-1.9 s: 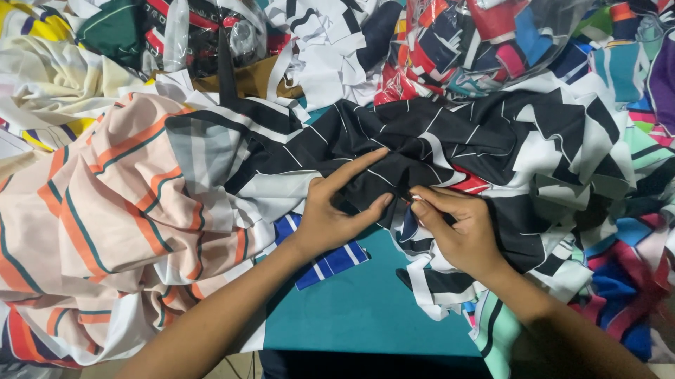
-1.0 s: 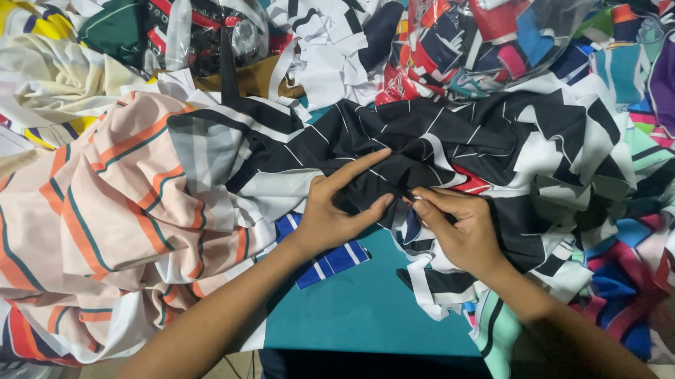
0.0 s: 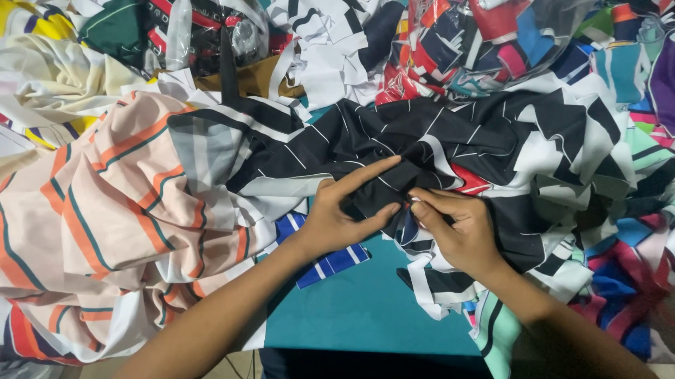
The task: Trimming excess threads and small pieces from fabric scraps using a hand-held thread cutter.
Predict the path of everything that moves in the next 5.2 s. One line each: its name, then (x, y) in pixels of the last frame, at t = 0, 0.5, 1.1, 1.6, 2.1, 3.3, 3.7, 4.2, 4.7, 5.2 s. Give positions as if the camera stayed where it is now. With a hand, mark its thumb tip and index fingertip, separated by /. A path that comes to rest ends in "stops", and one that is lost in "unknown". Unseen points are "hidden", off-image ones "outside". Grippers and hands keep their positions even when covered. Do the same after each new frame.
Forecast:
fabric-wrapped thread cutter: (415, 202) (415, 203) (415, 202) (414, 202) (419, 195) (442, 195) (460, 188) (446, 198) (435, 195) (429, 199)
left hand: (401, 204)/(402, 154) (403, 207)/(406, 156) (402, 206)/(407, 155) (400, 204)/(404, 153) (377, 174)/(369, 129) (401, 218)/(404, 150) (386, 181)/(350, 108) (383, 186)/(385, 134) (381, 175)/(378, 153) (378, 171)/(365, 135)
right hand: (420, 205)/(409, 193) (421, 204)/(409, 193) (418, 207)/(408, 195) (418, 206)/(407, 195) (422, 198)/(413, 184) (415, 205)/(430, 201) (435, 203)/(448, 196) (421, 214)/(425, 210) (411, 209)/(412, 197) (410, 203)/(406, 191)

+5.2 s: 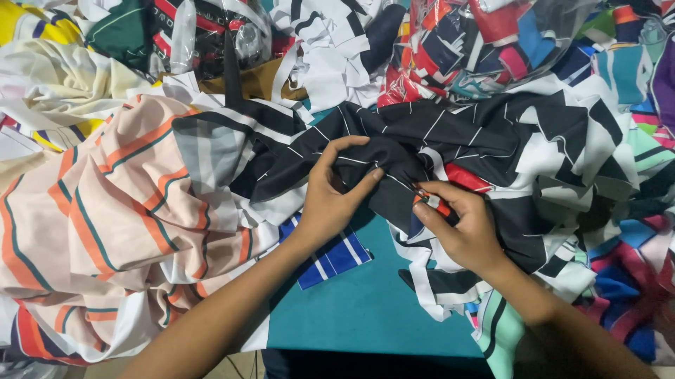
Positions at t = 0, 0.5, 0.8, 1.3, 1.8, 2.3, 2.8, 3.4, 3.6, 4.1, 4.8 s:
fabric-wrapped thread cutter: (431, 201) (419, 199) (416, 196) (417, 196) (421, 196) (426, 201) stops
left hand: (380, 173)/(367, 137) (376, 173)/(363, 143) (387, 184)/(366, 140) (391, 190)/(374, 142) (383, 182)/(371, 146) (385, 188)/(372, 146) (387, 190)/(373, 148) (389, 189)/(370, 151) stops
right hand: (412, 205)/(408, 193) (419, 196)/(404, 194) (424, 197)/(407, 191) (421, 201)/(411, 187) stops

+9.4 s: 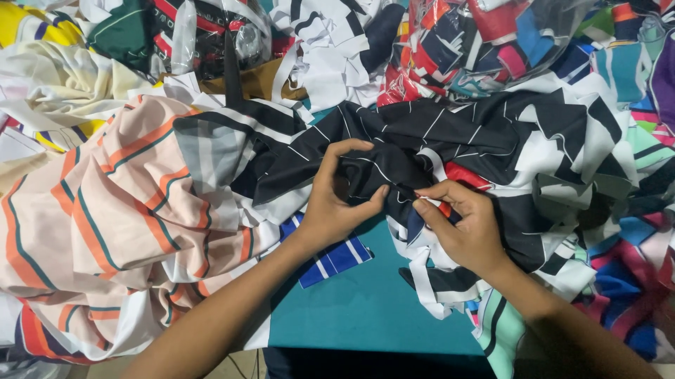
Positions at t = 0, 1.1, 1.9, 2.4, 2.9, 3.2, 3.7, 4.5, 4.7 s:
left hand: (384, 187)/(365, 147) (383, 191)/(367, 149) (381, 185)/(366, 150) (383, 184)/(367, 153) (383, 182)/(358, 157) (385, 183)/(360, 155) (384, 183)/(365, 154) (384, 188)/(368, 159) (385, 188)/(367, 160)

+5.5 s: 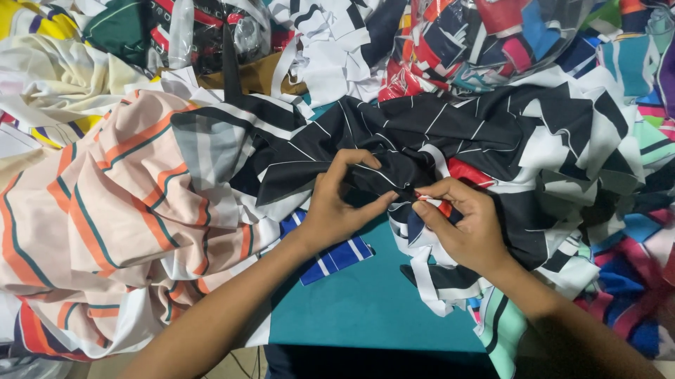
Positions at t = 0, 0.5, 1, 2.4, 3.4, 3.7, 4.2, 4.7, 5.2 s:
left hand: (389, 191)/(372, 163) (390, 191)/(373, 161) (385, 177)/(375, 152) (388, 190)/(373, 143) (387, 186)/(371, 145) (384, 182)/(369, 145) (384, 182)/(367, 148) (385, 183)/(364, 148) (385, 187)/(365, 153)

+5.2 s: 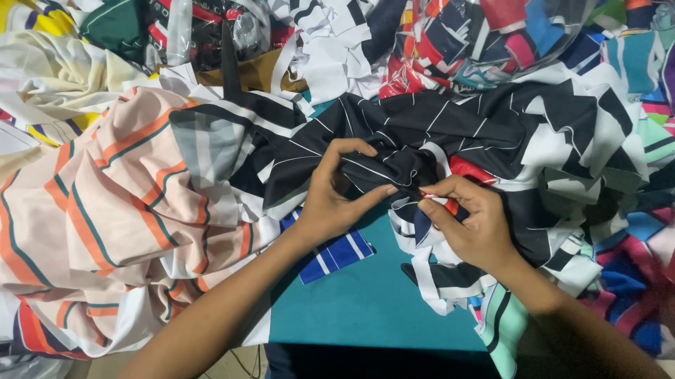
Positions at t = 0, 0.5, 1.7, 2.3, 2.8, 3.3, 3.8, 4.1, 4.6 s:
fabric-wrapped thread cutter: (435, 198) (435, 200) (433, 200) (431, 202) (423, 188) (417, 197) (451, 195) (450, 191) (481, 169)
left hand: (386, 184)/(367, 151) (389, 188)/(371, 153) (387, 188)/(370, 157) (391, 194)/(379, 162) (382, 175)/(368, 131) (377, 165)/(379, 141) (398, 194)/(394, 143) (404, 201)/(406, 154) (380, 168)/(366, 137)
right hand: (422, 202)/(420, 191) (423, 201)/(421, 192) (420, 204)/(419, 193) (417, 204)/(415, 193) (437, 189)/(423, 193) (422, 192)/(402, 199) (427, 205)/(434, 158) (422, 194)/(428, 182) (465, 166)/(463, 164)

